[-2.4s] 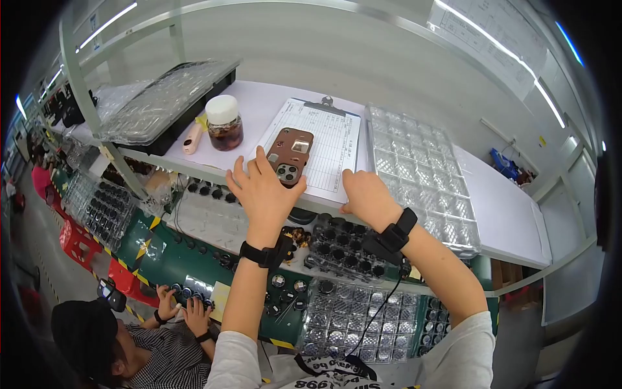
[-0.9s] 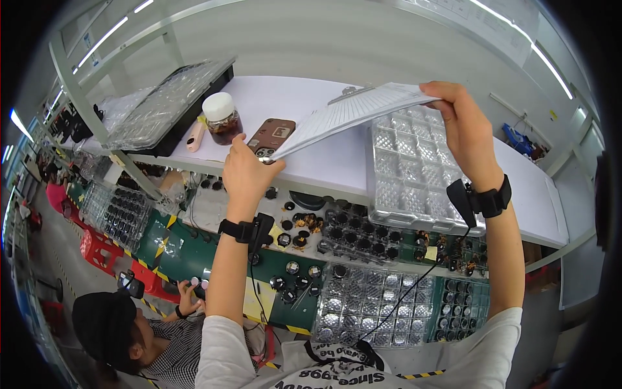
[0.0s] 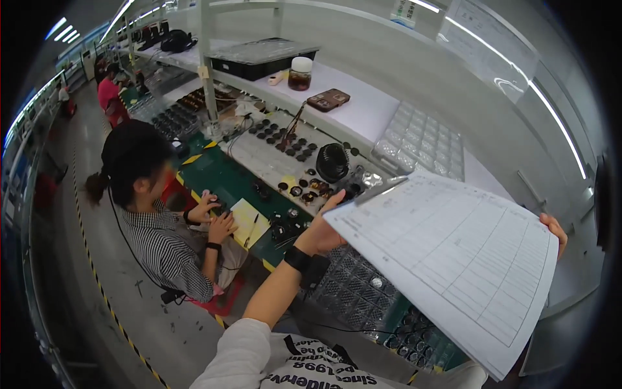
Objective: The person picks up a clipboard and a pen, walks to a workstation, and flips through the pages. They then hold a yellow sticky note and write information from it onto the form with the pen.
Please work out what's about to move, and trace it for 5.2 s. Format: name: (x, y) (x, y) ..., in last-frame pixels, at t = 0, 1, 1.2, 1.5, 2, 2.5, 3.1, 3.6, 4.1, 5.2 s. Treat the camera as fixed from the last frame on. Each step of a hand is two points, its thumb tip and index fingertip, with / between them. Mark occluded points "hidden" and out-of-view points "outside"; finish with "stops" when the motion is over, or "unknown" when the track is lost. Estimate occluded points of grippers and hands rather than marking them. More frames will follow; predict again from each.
blue clipboard with paper forms: (452, 258) (214, 373) (192, 372) (188, 362) (190, 337) (176, 339) (99, 348) (62, 303) (53, 245) (101, 139)
clear pen with black grip: (252, 230) (252, 230) (252, 230) (252, 230) (258, 225) (195, 277) (104, 356) (61, 285) (55, 231) (143, 119)
left hand: (337, 191)/(365, 201) (160, 376)/(169, 368) (146, 377)/(155, 367) (142, 374)/(149, 363) (147, 365)/(150, 355) (139, 369)/(142, 359) (88, 372)/(91, 364) (56, 328)/(60, 323) (44, 266)/(48, 263) (86, 146)/(90, 148)
right hand: (539, 244)/(553, 230) (249, 356)/(258, 346) (226, 349)/(227, 336) (240, 300)/(240, 292) (261, 234)/(261, 228) (265, 256)/(266, 252) (110, 342)/(108, 340) (69, 282)/(66, 278) (62, 229)/(61, 224) (149, 120)/(150, 117)

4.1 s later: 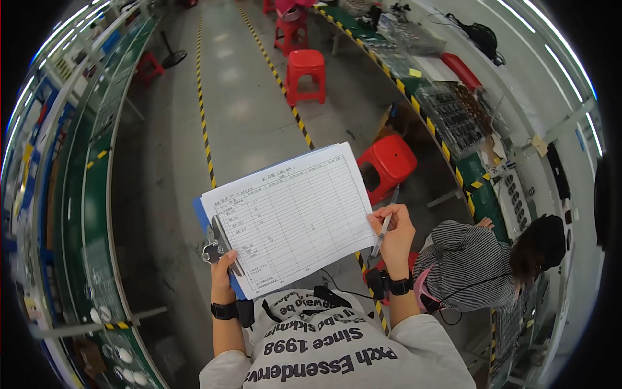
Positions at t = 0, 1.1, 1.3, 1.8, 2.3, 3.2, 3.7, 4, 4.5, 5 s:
blue clipboard with paper forms: (287, 220) (343, 57) (361, 58) (378, 58) (375, 62) (377, 58) stops
clear pen with black grip: (382, 233) (413, 82) (417, 83) (410, 63) (402, 47) (398, 45) (392, 49) (394, 48) (395, 50) (399, 51)
yellow sticky note: (415, 73) (415, 73) (415, 81) (406, 72) (398, 60) (394, 58) (389, 63) stops
left hand: (232, 254)/(235, 240) (313, 49)/(314, 55) (339, 46)/(339, 52) (361, 45)/(360, 42) (373, 63)/(384, 63) (374, 59)/(375, 60) (393, 67)/(400, 64) stops
right hand: (371, 219)/(383, 215) (414, 82)/(419, 81) (420, 87)/(423, 86) (409, 81)/(413, 82) (399, 69)/(402, 69) (396, 67)/(399, 67) (389, 72)/(391, 73) (390, 72)/(393, 72) stops

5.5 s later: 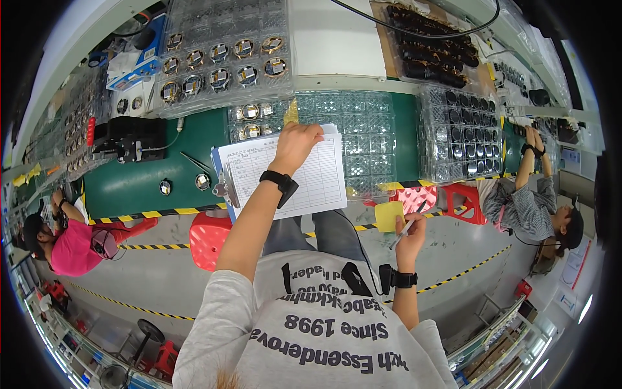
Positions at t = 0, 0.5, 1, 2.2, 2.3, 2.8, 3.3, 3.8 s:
clear pen with black grip: (404, 231) (404, 223) (332, 205) (319, 159) (321, 161) stops
yellow sticky note: (389, 216) (388, 209) (321, 186) (270, 184) (269, 186) (271, 188) stops
left hand: (322, 138)/(316, 136) (267, 181)/(271, 173) (171, 210)/(169, 195) (262, 212)/(260, 197) stops
right hand: (398, 219)/(407, 218) (397, 212)/(406, 210) (334, 195)/(330, 190) (295, 144)/(304, 141) (298, 144)/(306, 147) (299, 140)/(306, 152) stops

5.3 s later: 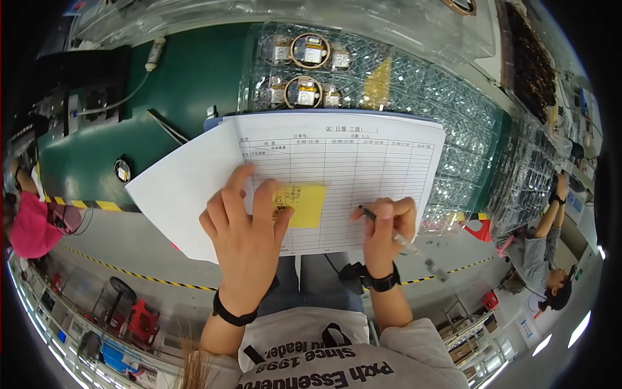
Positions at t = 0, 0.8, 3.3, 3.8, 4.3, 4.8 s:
clear pen with black grip: (402, 241) (324, 238) (301, 256) (303, 255) (305, 254) (311, 253)
yellow sticky note: (298, 206) (267, 261) (261, 251) stops
left hand: (272, 206)/(267, 184) (253, 252)/(252, 257) (239, 245)/(247, 241) (238, 246)/(247, 240) unknown
right hand: (384, 202)/(388, 214) (301, 217)/(315, 212) (287, 206)/(299, 231) (287, 206)/(300, 232) stops

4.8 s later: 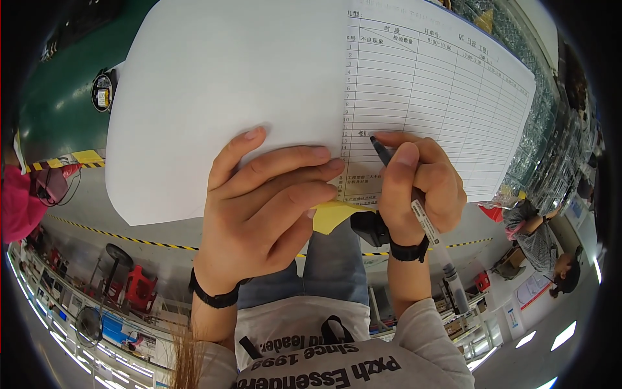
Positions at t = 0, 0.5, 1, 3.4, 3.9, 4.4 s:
clear pen with black grip: (422, 217) (445, 204) (440, 187) (432, 213) (413, 220) (413, 220)
yellow sticky note: (336, 212) (338, 209) (339, 212) (338, 212) (328, 229) hidden
left hand: (293, 199)/(317, 196) (296, 189)/(318, 169) (296, 190)/(312, 169) (294, 188)/(313, 170) (291, 199)/(313, 180) unknown
right hand: (395, 143)/(414, 182) (406, 142)/(428, 176) (383, 147)/(419, 148) (406, 142)/(422, 178) (390, 155)/(409, 185) (389, 151)/(408, 185)

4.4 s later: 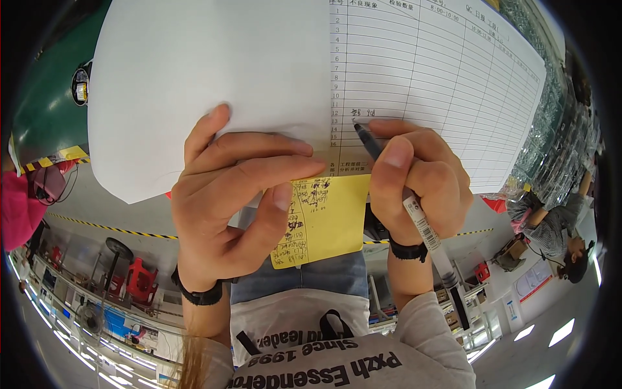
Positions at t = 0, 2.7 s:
clear pen with black grip: (417, 216) (435, 214)
right hand: (389, 134)/(411, 174) (409, 130)/(421, 169)

